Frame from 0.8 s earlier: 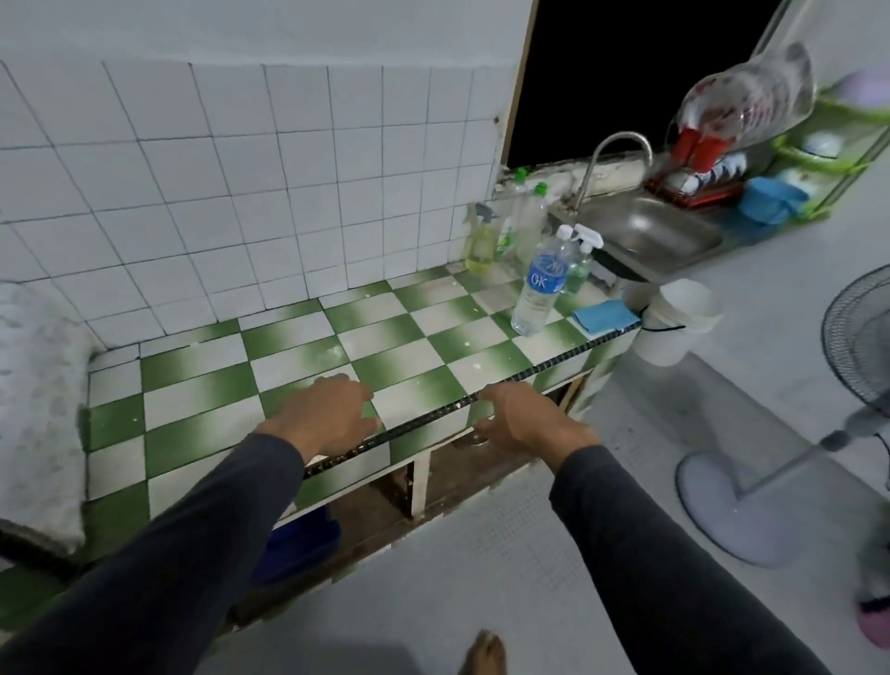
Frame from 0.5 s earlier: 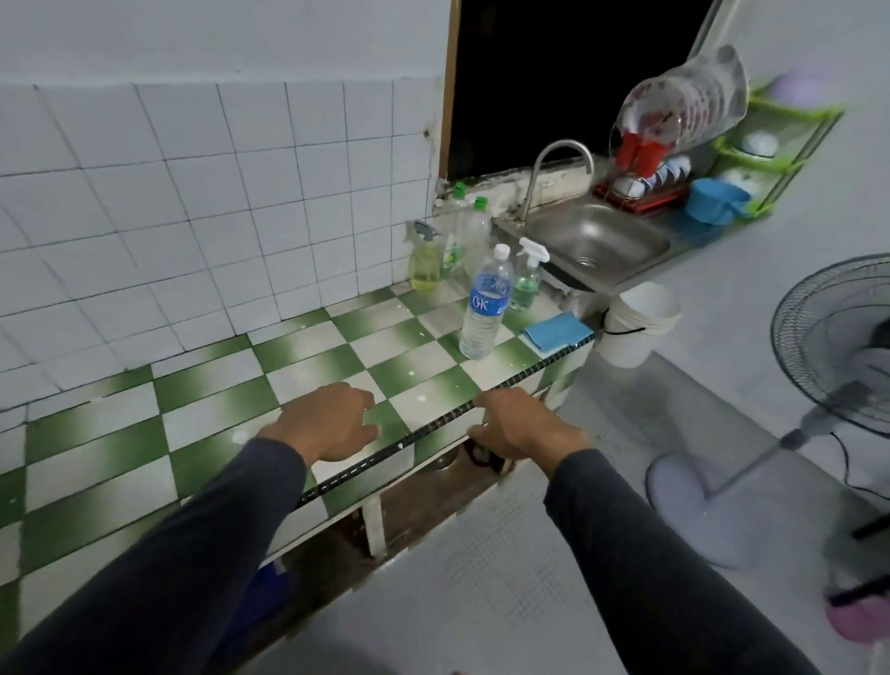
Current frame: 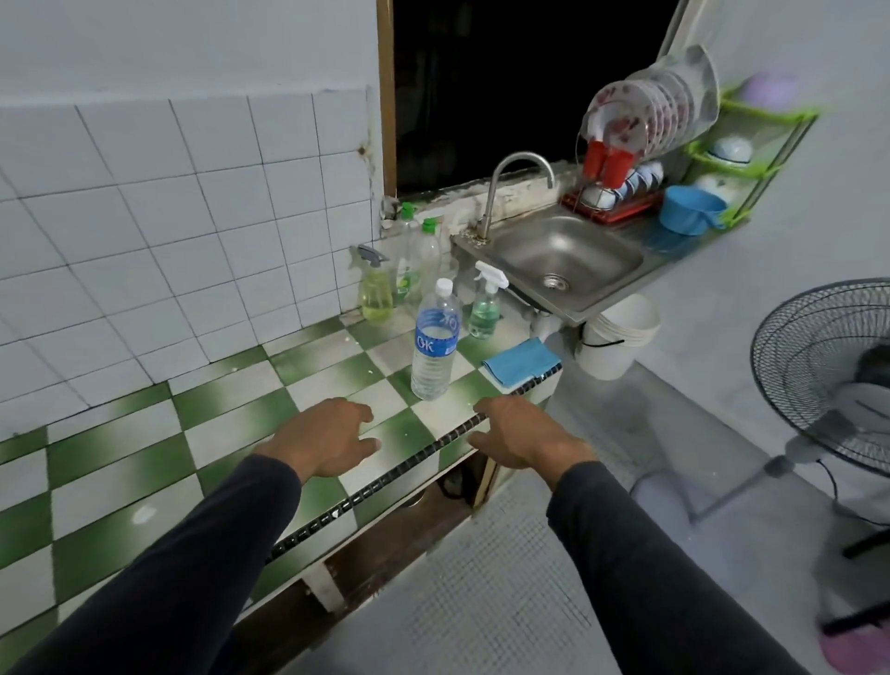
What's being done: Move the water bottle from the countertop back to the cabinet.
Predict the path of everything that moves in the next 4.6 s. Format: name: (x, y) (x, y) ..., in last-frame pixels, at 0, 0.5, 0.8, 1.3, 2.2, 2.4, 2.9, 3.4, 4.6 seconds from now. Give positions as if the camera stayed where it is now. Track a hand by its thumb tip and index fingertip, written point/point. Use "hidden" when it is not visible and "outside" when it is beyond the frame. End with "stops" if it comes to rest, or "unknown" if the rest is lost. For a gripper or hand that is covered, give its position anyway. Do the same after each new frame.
clear water bottle with blue label: (435, 342) (435, 342) (435, 342) (435, 342) (436, 328) (437, 327) (438, 328) (434, 328) (378, 429)
left hand: (380, 439)/(372, 411) (419, 374)/(400, 344) (426, 367)/(404, 325) (441, 361)/(418, 327) (450, 361)/(434, 325) (453, 362)/(434, 326) (454, 355)/(435, 341) (447, 364)/(430, 330) (416, 474)/(381, 431)
right hand: (472, 432)/(479, 408) (468, 346)/(476, 326) (445, 322)/(466, 289) (428, 314)/(443, 281) (428, 296)/(432, 287) (428, 299)/(432, 285) (428, 288)/(436, 286) (424, 297)/(434, 288) (356, 416)/(367, 390)

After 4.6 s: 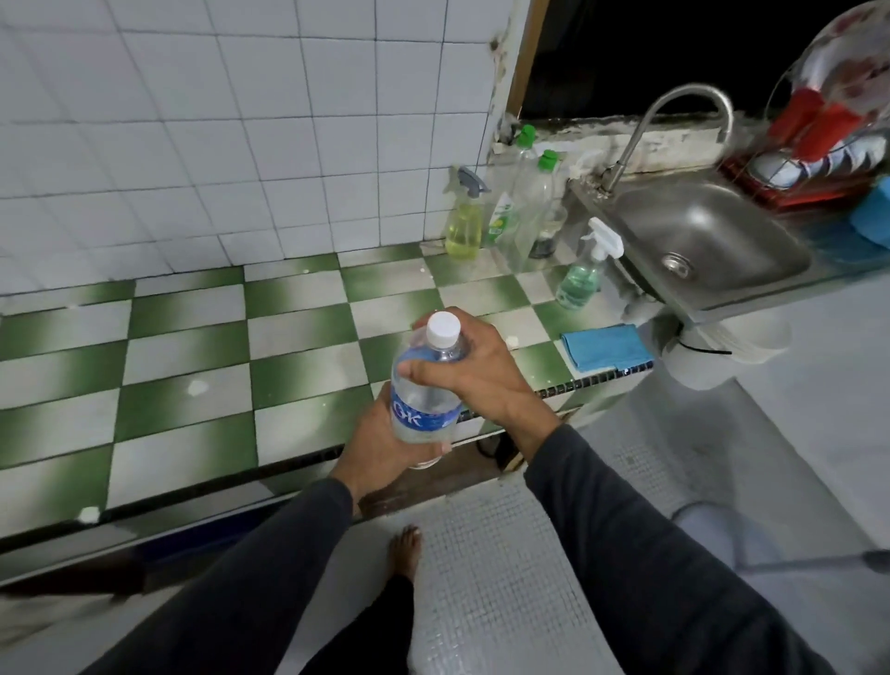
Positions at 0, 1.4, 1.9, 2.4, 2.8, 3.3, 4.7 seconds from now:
clear water bottle with blue label: (427, 383) (238, 615) (274, 579) (287, 538) (290, 510) (295, 483) (289, 475)
left hand: (454, 446)/(429, 385) outside/(241, 610) (290, 619)/(272, 572) (300, 576)/(284, 540) (303, 547)/(285, 511) (309, 515)/(294, 487) (301, 504)/(285, 481)
right hand: (404, 367)/(425, 341) (156, 651)/(183, 590) (232, 593)/(246, 556) (252, 560)/(265, 533) (260, 528)/(271, 506) (271, 495)/(276, 482) (264, 493)/(276, 464)

